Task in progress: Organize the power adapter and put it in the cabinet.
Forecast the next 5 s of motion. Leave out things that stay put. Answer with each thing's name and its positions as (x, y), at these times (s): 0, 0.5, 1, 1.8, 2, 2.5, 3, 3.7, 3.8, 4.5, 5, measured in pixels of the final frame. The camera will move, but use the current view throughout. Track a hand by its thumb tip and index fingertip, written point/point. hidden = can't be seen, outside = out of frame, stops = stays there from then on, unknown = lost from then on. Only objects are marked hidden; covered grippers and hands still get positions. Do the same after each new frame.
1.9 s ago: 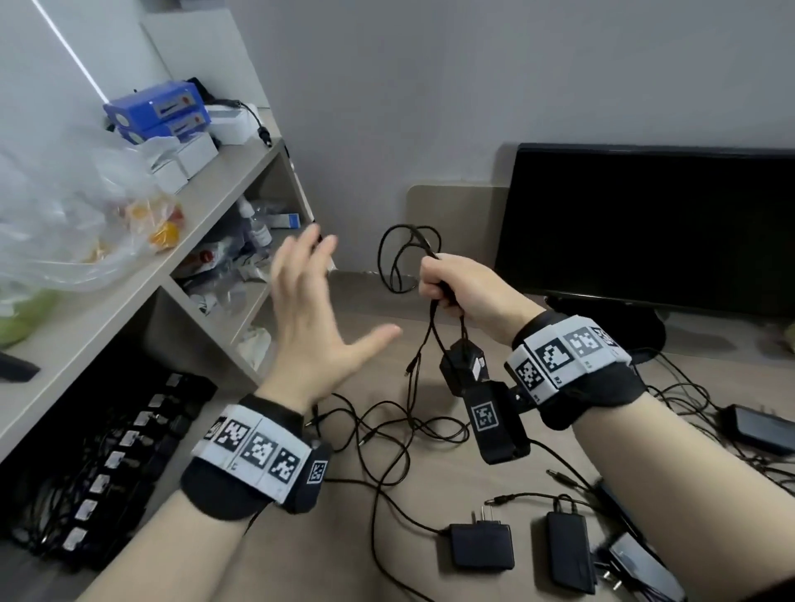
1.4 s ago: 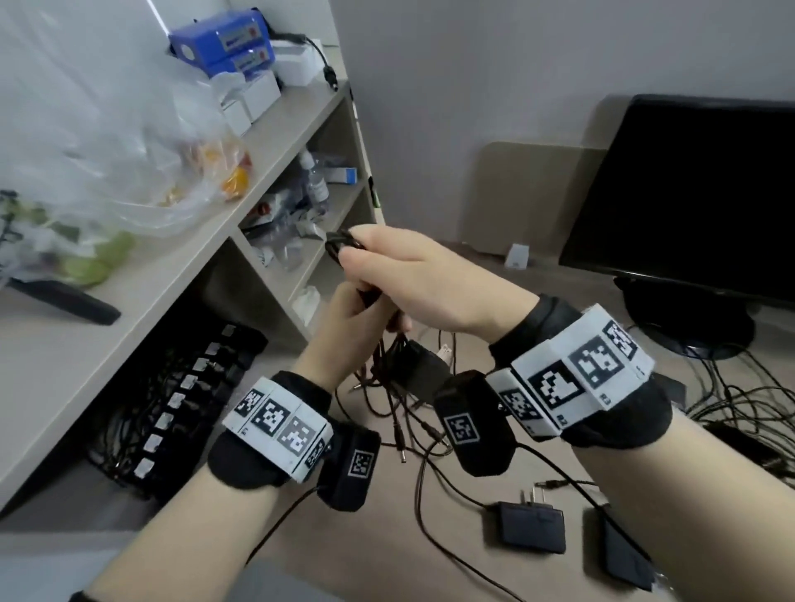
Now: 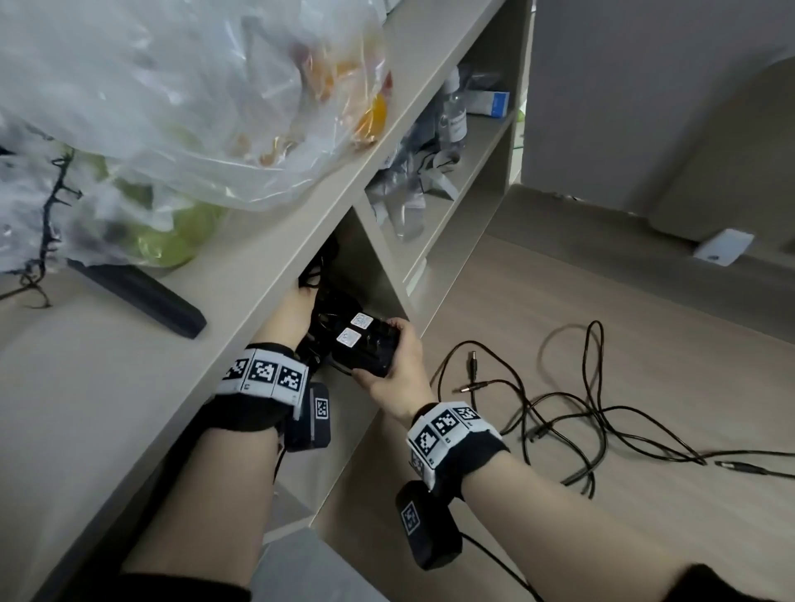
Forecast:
pair of black power adapters with cables: (364, 345) (383, 344) (369, 335) stops
pair of black power adapters with cables: outside outside outside outside outside outside outside (789, 466) (780, 476) outside hidden
right hand: (352, 373)/(383, 323) (376, 370)/(414, 336) (390, 369)/(397, 354) (552, 386)/(551, 379) (713, 412)/(703, 398) outside outside outside/(733, 433) outside/(722, 424) outside unknown

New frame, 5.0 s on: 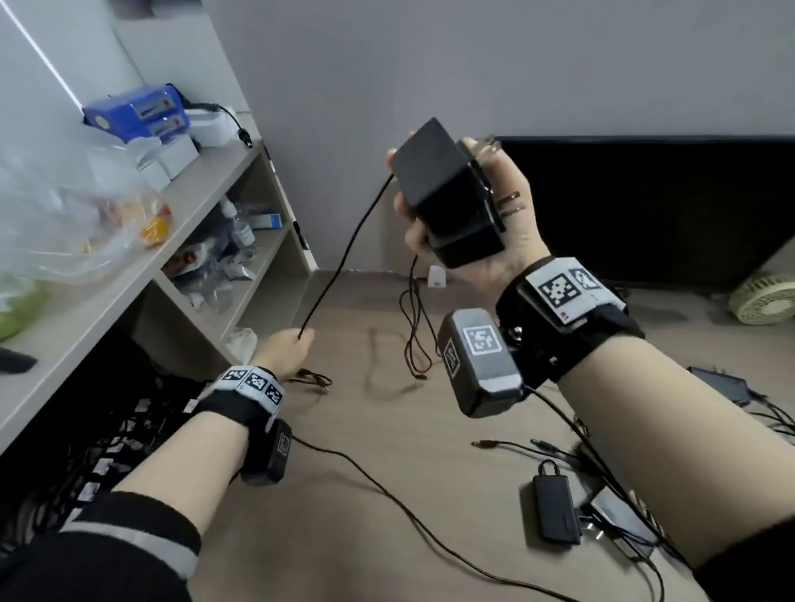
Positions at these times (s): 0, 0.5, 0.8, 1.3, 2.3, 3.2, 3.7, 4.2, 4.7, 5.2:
pair of black power adapters with cables: (447, 192) (398, 367) (391, 336) (455, 328) (441, 361) (481, 327) (468, 340) (417, 374) (315, 394) (258, 418)
left hand: (313, 333)/(313, 355) (361, 251)/(366, 277) (389, 271)/(376, 301) (309, 272)/(301, 300) (434, 341)/(417, 305) (370, 342)/(346, 312) (398, 319)/(402, 342) (379, 342)/(376, 323) (270, 356)/(272, 381) (209, 333)/(224, 354)
right hand: (455, 152)/(413, 158) (374, 368)/(355, 346) (385, 286)/(397, 304) (426, 254)/(442, 269) (422, 269)/(424, 297) (486, 232)/(481, 255) (463, 235)/(462, 265) (363, 336)/(372, 350) (262, 379)/(268, 398) (260, 365)/(243, 374)

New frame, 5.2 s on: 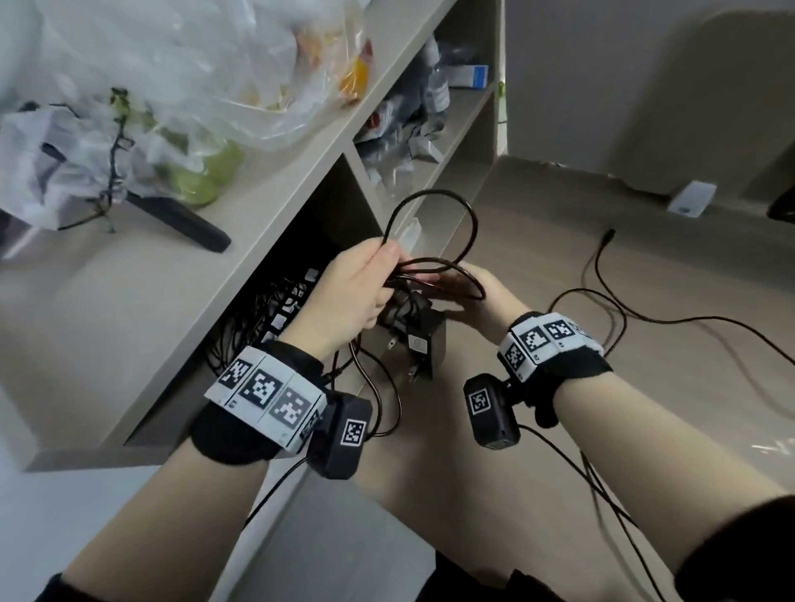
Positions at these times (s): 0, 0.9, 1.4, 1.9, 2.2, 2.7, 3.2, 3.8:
pair of black power adapters with cables: (416, 329) (386, 349) (361, 331) (363, 328) (360, 327) (356, 324) stops
left hand: (395, 238)/(408, 269) (338, 273)/(328, 287) (321, 259)/(305, 262) (324, 255)/(310, 242) (327, 258)/(313, 246) (424, 270)/(405, 263) (705, 373)/(685, 356) outside
right hand: (433, 278)/(414, 285) (393, 324)/(392, 340) (374, 313)/(365, 324) (376, 319)/(371, 318) (380, 323)/(374, 320) (463, 304)/(455, 302) outside outside

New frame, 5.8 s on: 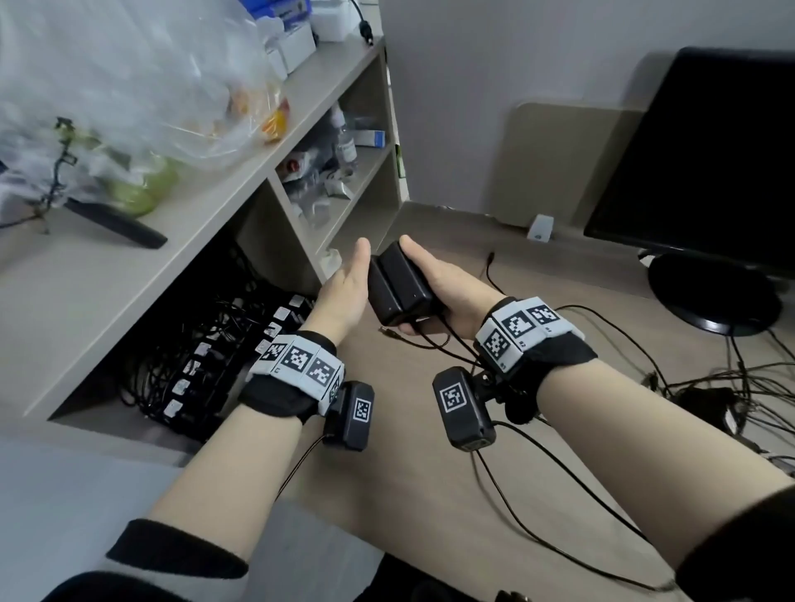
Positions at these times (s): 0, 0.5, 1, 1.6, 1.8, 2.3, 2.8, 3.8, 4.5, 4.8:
pair of black power adapters with cables: (401, 285) (434, 164) (580, 128) (505, 269) (474, 306) (556, 258) (604, 293) (542, 310) (432, 310) (362, 316)
right hand: (395, 238)/(379, 282) (459, 120)/(445, 156) (617, 90)/(555, 117) (524, 234)/(514, 251) (499, 198)/(469, 220) (592, 107)/(616, 138) (507, 204)/(531, 226) (504, 233)/(527, 235) (407, 227)/(418, 227) (360, 225)/(367, 233)

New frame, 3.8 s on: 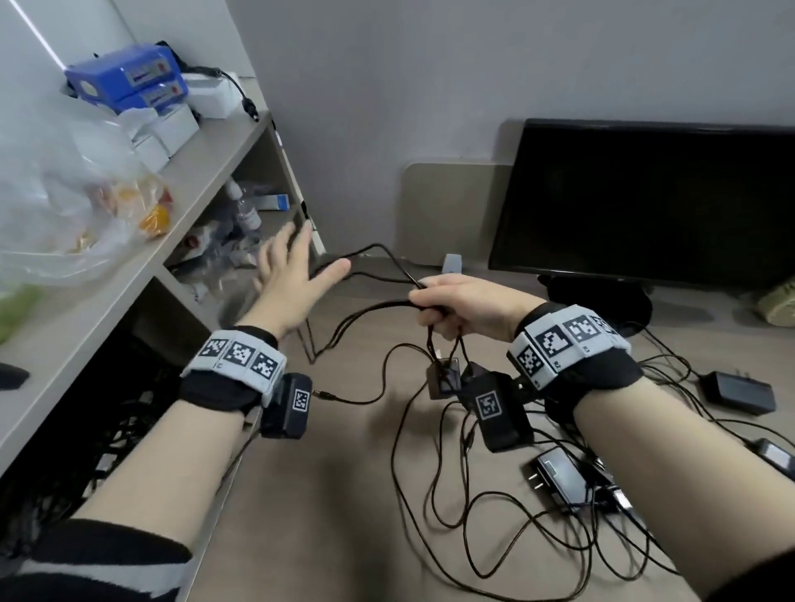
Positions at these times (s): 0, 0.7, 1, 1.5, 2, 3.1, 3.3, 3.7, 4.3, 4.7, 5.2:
pair of black power adapters with cables: (450, 379) (362, 394) (295, 413) (279, 405) (278, 388) (195, 477) (196, 479) (197, 474) (191, 485) stops
left hand: (351, 263)/(309, 223) (372, 349)/(367, 345) (317, 354)/(310, 358) (254, 334)/(241, 376) (235, 389)/(222, 409) (125, 445)/(133, 450) (131, 447)/(136, 447) (126, 452)/(101, 415) (154, 437)/(113, 375) (323, 375)/(323, 370) (497, 439)/(501, 435)
right hand: (409, 298)/(429, 301) (315, 306)/(324, 309) (265, 313)/(273, 323) (284, 381)/(260, 422) (296, 367)/(290, 371) (192, 515)/(228, 463) (187, 529)/(226, 488) (198, 534)/(210, 495) (251, 495)/(249, 481) (358, 421)/(353, 421) (548, 433)/(565, 423)

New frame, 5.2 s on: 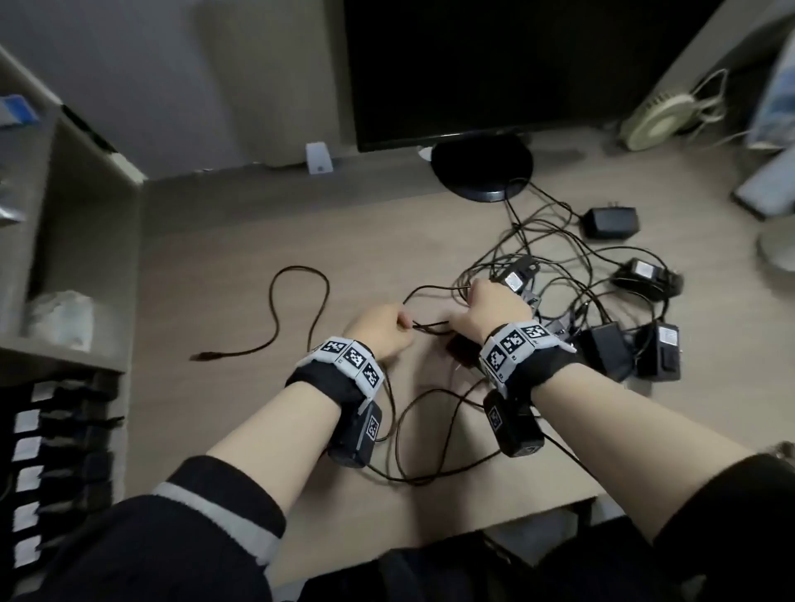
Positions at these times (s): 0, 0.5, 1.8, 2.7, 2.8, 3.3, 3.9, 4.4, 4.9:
pair of black power adapters with cables: (514, 278) (513, 286) (481, 233) (375, 167) (377, 188) (345, 315) (398, 244) (345, 301) (435, 323)
left hand: (409, 337)/(412, 332) (465, 292)/(472, 294) (449, 252)/(453, 238) (327, 290)/(331, 317) (282, 266)/(288, 304) (271, 216)/(292, 231) (147, 236)/(182, 285) (215, 25)/(236, 104) outside/(80, 40)
right hand: (455, 315)/(470, 300) (456, 355)/(467, 309) (496, 216)/(490, 218) (354, 101)/(360, 135) (372, 122)/(375, 163) (251, 187)/(278, 245) (318, 143)/(363, 169) (223, 266)/(239, 172) (352, 278)/(380, 299)

